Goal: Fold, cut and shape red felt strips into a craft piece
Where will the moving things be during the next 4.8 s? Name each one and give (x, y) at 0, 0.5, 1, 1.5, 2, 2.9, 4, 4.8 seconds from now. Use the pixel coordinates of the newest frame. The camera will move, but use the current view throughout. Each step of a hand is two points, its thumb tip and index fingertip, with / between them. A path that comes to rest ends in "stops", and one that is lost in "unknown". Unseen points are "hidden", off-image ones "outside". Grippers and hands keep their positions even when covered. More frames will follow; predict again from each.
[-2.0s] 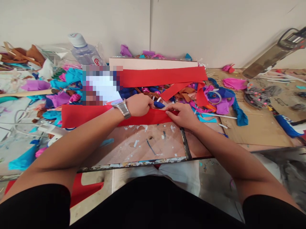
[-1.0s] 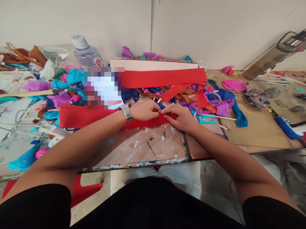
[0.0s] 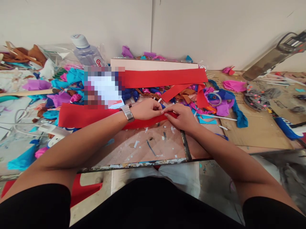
long red felt strip: (108, 113) (108, 112) (110, 112) (111, 112) (113, 111) (115, 114) (109, 111) (109, 110)
left hand: (163, 113)/(159, 116) (163, 113)/(159, 117) (164, 111)/(160, 116) (164, 110)/(162, 112) (164, 110)/(162, 112) (164, 113)/(163, 113) (160, 113)/(158, 116) (152, 110)/(156, 111)

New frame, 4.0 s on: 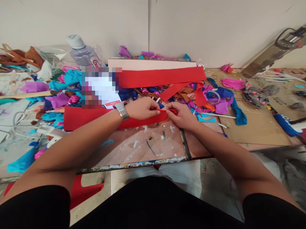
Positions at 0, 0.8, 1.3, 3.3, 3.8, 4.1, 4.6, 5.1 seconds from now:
left hand: (158, 112)/(157, 115) (151, 109)/(155, 110) (151, 111)/(153, 114) (161, 116)/(156, 119) (160, 115)/(155, 118) (160, 114)/(156, 118) stops
right hand: (167, 112)/(166, 113) (167, 113)/(166, 113) (165, 114)/(164, 114) (163, 117)/(161, 117) (163, 115)/(161, 115) (164, 115)/(162, 115) stops

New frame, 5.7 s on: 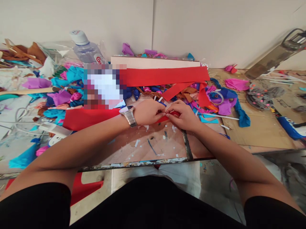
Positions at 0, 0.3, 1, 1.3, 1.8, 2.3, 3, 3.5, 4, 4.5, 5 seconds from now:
long red felt strip: (111, 113) (112, 113) (113, 113) (111, 111) (111, 109) (110, 109) (106, 110) (106, 109) (105, 110) stops
left hand: (165, 114)/(161, 117) (166, 115)/(161, 117) (164, 114)/(162, 117) (159, 113)/(160, 116) (155, 111)/(156, 113) (159, 113)/(157, 115) (155, 112)/(154, 114) (155, 110)/(153, 114) (154, 106)/(151, 110) (165, 107)/(161, 108) (163, 110)/(161, 112)
right hand: (167, 115)/(166, 116) (168, 115)/(168, 117) (169, 115)/(168, 116) (169, 115)/(168, 116) (169, 114)/(168, 115) (170, 114)/(165, 109) (175, 116)/(165, 109) (171, 114)/(166, 109) (174, 112)/(167, 102) (173, 106)/(169, 103) (171, 110)/(168, 107)

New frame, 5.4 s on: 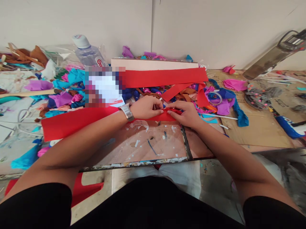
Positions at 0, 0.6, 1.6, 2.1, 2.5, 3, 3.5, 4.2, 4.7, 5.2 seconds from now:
long red felt strip: (104, 113) (105, 112) (110, 110) (109, 110) (108, 110) (109, 111) (109, 112) (110, 112) (130, 126) (130, 126)
left hand: (162, 112)/(161, 113) (166, 115)/(163, 115) (165, 114)/(161, 114) (165, 113)/(160, 113) (164, 112)/(159, 112) (163, 115)/(158, 114) (167, 118)/(160, 117) (166, 119)/(160, 118) (167, 122)/(160, 121) (165, 123)/(157, 121)
right hand: (168, 112)/(165, 109) (168, 112)/(166, 113) (173, 112)/(170, 111) (178, 108)/(174, 114) (176, 107)/(170, 106) (171, 109)/(171, 111) (171, 110)/(169, 113) (172, 119)/(167, 116) (172, 118)/(168, 116) (175, 121)/(166, 111)

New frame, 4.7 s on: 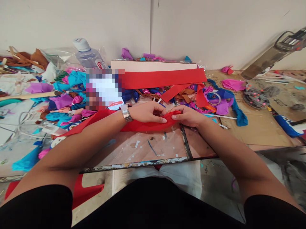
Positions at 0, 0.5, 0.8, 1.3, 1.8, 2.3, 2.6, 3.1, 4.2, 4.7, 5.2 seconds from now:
long red felt strip: (130, 127) (130, 126) (130, 126) (130, 124) (120, 132) (103, 118) (104, 118) (125, 134) (99, 120) stops
left hand: (167, 123)/(159, 121) (165, 124)/(156, 122) (164, 123)/(157, 119) (159, 122)/(164, 115) (144, 125)/(142, 124) (145, 125)/(146, 124) (154, 124)/(149, 127) (154, 124)/(153, 125) (144, 121)/(143, 122) (144, 122)/(145, 121) (150, 120)/(147, 123)
right hand: (171, 118)/(168, 116) (174, 121)/(165, 112) (175, 122)/(166, 113) (177, 119)/(169, 110) (169, 110)/(165, 103) (159, 125)/(158, 125) (160, 125)/(158, 125) (159, 127)/(158, 125) (155, 119)/(155, 118) (155, 122)/(154, 119) (154, 123)/(153, 122)

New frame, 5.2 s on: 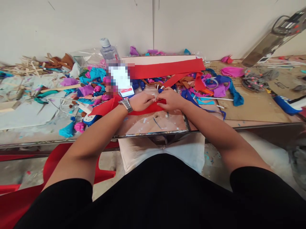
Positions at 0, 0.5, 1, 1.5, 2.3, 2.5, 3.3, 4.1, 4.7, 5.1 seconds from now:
left hand: (155, 101)/(152, 105) (154, 105)/(154, 106) (152, 103)/(153, 105) (150, 103)/(151, 106) (152, 103)/(152, 106) (156, 98)/(153, 104) (155, 101)/(153, 105) (152, 102)/(153, 103) (146, 98)/(148, 101) (156, 98)/(152, 103)

